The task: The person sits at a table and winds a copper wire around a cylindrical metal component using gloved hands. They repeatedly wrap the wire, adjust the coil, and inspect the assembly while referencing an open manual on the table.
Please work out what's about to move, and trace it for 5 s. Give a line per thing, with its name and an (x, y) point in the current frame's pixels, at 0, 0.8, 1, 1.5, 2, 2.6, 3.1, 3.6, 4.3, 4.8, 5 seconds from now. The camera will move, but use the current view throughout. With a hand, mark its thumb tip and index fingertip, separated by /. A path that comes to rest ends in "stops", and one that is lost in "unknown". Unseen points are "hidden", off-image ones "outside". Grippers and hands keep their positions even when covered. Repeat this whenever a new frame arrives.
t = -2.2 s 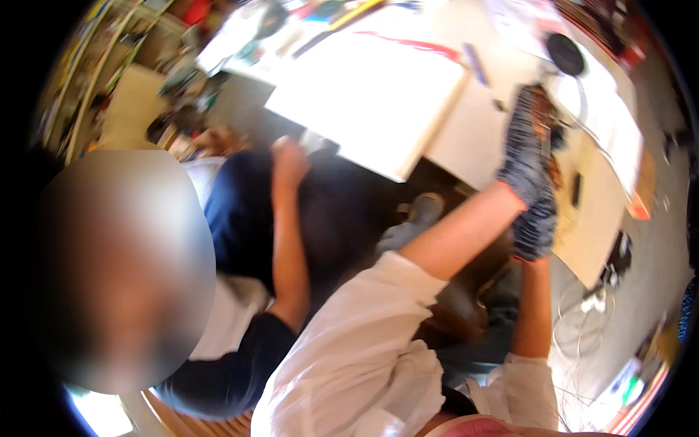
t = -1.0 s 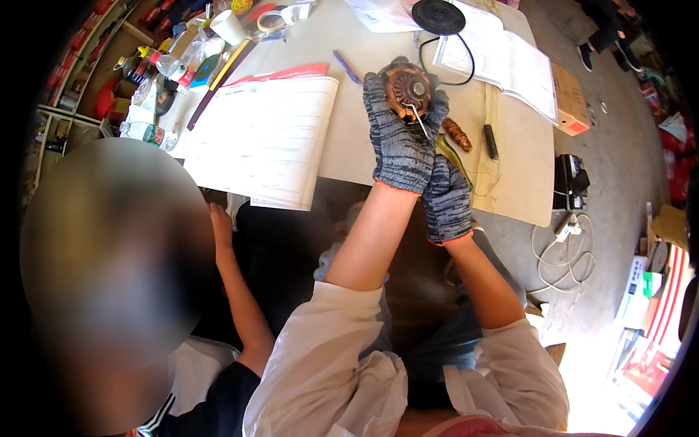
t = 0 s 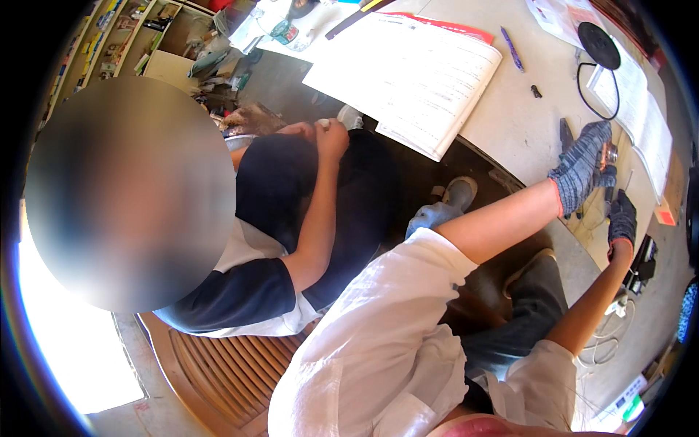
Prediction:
copper-wound motor stator: (606, 156) (600, 129) (605, 138) (612, 146) (583, 116) (603, 154) (596, 203) (611, 161) (596, 142) (616, 205) (617, 181)
left hand: (601, 124)/(607, 134) (612, 141)/(594, 102) (596, 112)/(606, 115) (614, 139)/(611, 115) (561, 79)/(594, 105) (594, 112)/(624, 153) (585, 188)/(598, 181) (613, 134)/(628, 161) (595, 114)/(609, 133) (616, 182)/(624, 185) (621, 153)/(626, 170)
right hand: (618, 203)/(623, 191) (600, 173)/(600, 164) (607, 167)/(608, 159) (606, 167)/(603, 164) (614, 173)/(614, 171) (661, 208)/(663, 199) (677, 245)/(682, 226) (638, 180)/(654, 171) (650, 216)/(647, 206) unknown

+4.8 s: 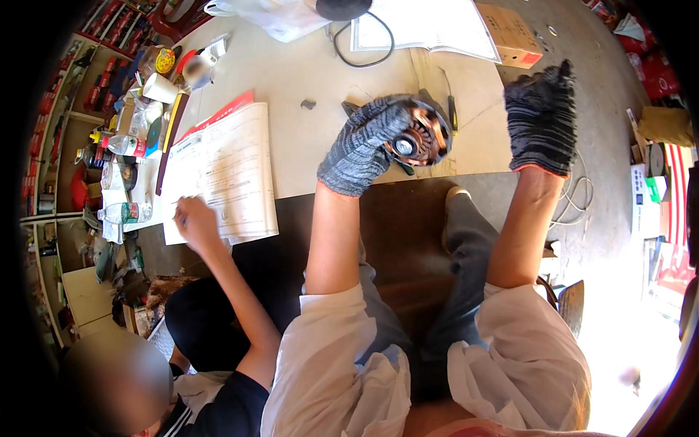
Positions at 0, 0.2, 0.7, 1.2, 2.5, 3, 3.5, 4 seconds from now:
copper-wound motor stator: (419, 133) (405, 113) (346, 106) (361, 108) (357, 99) (365, 115) (352, 105) (378, 107)
left hand: (399, 118)/(414, 108) (382, 89)/(408, 92) (318, 82)/(340, 82) (351, 84)/(360, 85) (315, 86)/(336, 75) (358, 95)/(351, 92) (382, 93)/(373, 90) (377, 85)/(368, 77)
right hand: (559, 71)/(554, 81) (567, 78)/(561, 95) (564, 83)/(567, 67) (430, 98)/(429, 59) (499, 87)/(493, 74) (551, 81)/(559, 61) (408, 120)/(399, 107) (472, 98)/(457, 87)

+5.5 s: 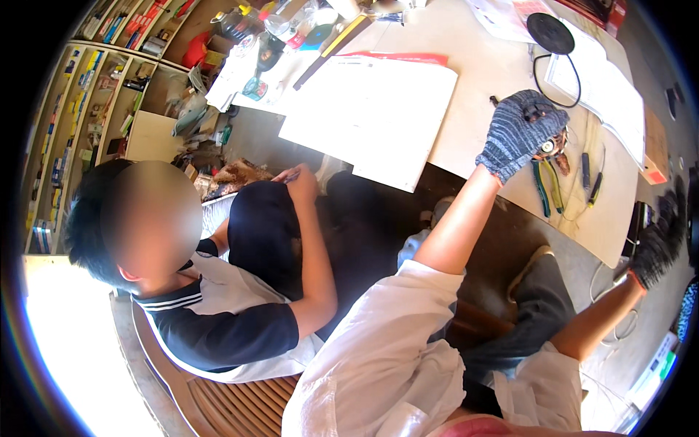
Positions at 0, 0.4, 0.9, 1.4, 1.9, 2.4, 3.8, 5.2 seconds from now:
copper-wound motor stator: (549, 140) (569, 157) (562, 137) (576, 138) (560, 141) (567, 152) (548, 137) (556, 144)
left hand: (566, 126)/(560, 120) (582, 140)/(577, 126) (577, 146)/(570, 133) (566, 107)/(569, 104) (555, 108)/(557, 107) (562, 115)/(563, 116) (538, 94)/(548, 110) (554, 108)/(553, 110)
right hand: (652, 202)/(661, 182) (600, 165)/(605, 140) (615, 190)/(615, 172) (656, 217)/(671, 198) (658, 196)/(669, 179) (592, 176)/(597, 169) (628, 180)/(640, 167) (626, 191)/(644, 173)

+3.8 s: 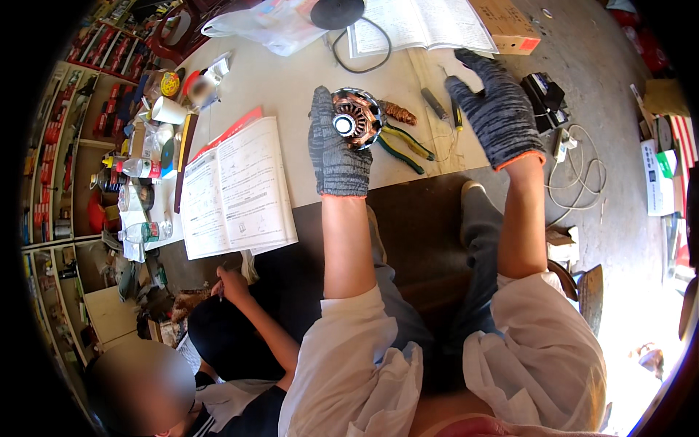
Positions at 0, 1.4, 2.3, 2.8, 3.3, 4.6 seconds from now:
copper-wound motor stator: (355, 118) (363, 118) (342, 127) (337, 143) (344, 136) (357, 140)
left hand: (318, 93)/(339, 96) (336, 92)/(341, 93) (332, 100)/(333, 106) (341, 119)/(330, 125) (351, 127)/(338, 121) (350, 113)/(351, 130)
right hand: (458, 83)/(464, 59) (463, 95)/(472, 61) (450, 92)/(452, 84) (457, 94)/(457, 88) (453, 84)/(452, 76) (356, 148)/(360, 123)

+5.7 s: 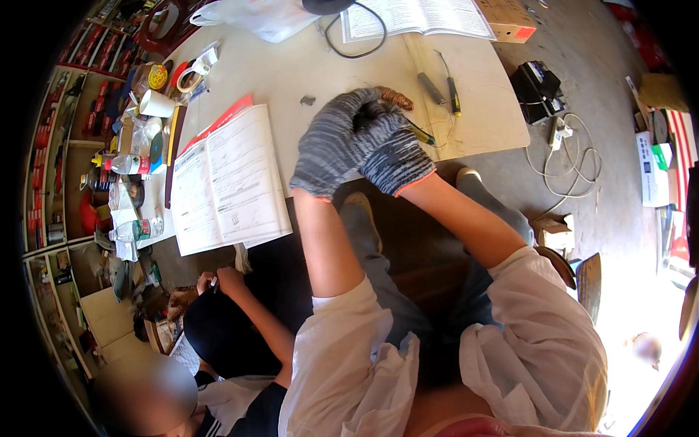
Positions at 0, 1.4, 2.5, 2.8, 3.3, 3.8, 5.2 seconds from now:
copper-wound motor stator: (369, 116) (346, 142) (349, 153) stops
copper wire bundle: (396, 98) (396, 98) (469, 47) (441, 81) (520, 30) (452, 38) (541, 50)
gray utility knife: (430, 88) (430, 88) (430, 88) (428, 82) (503, 9) (440, 38) (433, 37)
left hand: (387, 120)/(378, 98) (246, 97)/(254, 82) (353, 95)/(355, 84) (355, 93)/(357, 83) (325, 94)/(326, 83) (331, 92)/(332, 80) (405, 79)/(373, 31)
right hand: (343, 140)/(345, 123) (360, 165)/(347, 156) (461, 54)/(453, 49) (429, 84)/(451, 91) (504, 23)/(515, 22) (454, 40)/(454, 30) (516, 60)/(510, 57)

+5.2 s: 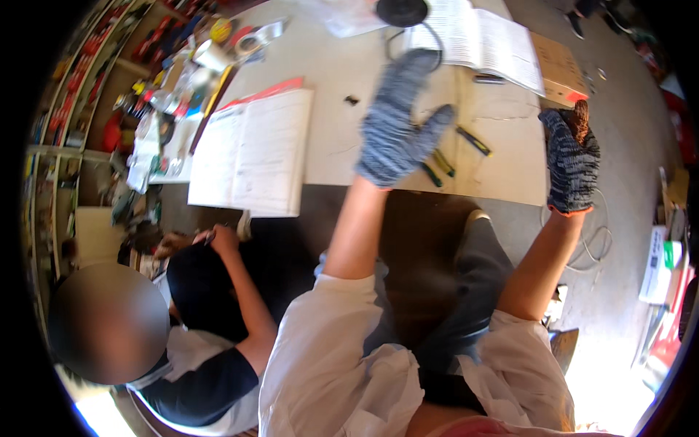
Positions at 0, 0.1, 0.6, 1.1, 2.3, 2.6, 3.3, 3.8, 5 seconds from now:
copper wire bundle: (581, 120) (552, 118) (508, 119) (492, 116) (571, 105) (608, 127) (505, 109) (510, 100) (480, 97)
left hand: (448, 110)/(432, 59) (472, 127)/(466, 79) (440, 105)/(447, 94) (447, 103)/(450, 92) (439, 104)/(444, 92) (424, 103)/(430, 96) (411, 93)/(419, 87) (443, 117)/(452, 106) (449, 119)/(458, 110)
right hand: (556, 123)/(552, 119) (520, 124)/(517, 121) (480, 124)/(482, 124) (468, 122)/(469, 121) (529, 102)/(527, 87) (571, 117)/(583, 120) (478, 111)/(477, 114) (476, 101)/(477, 97) (488, 102)/(474, 78)

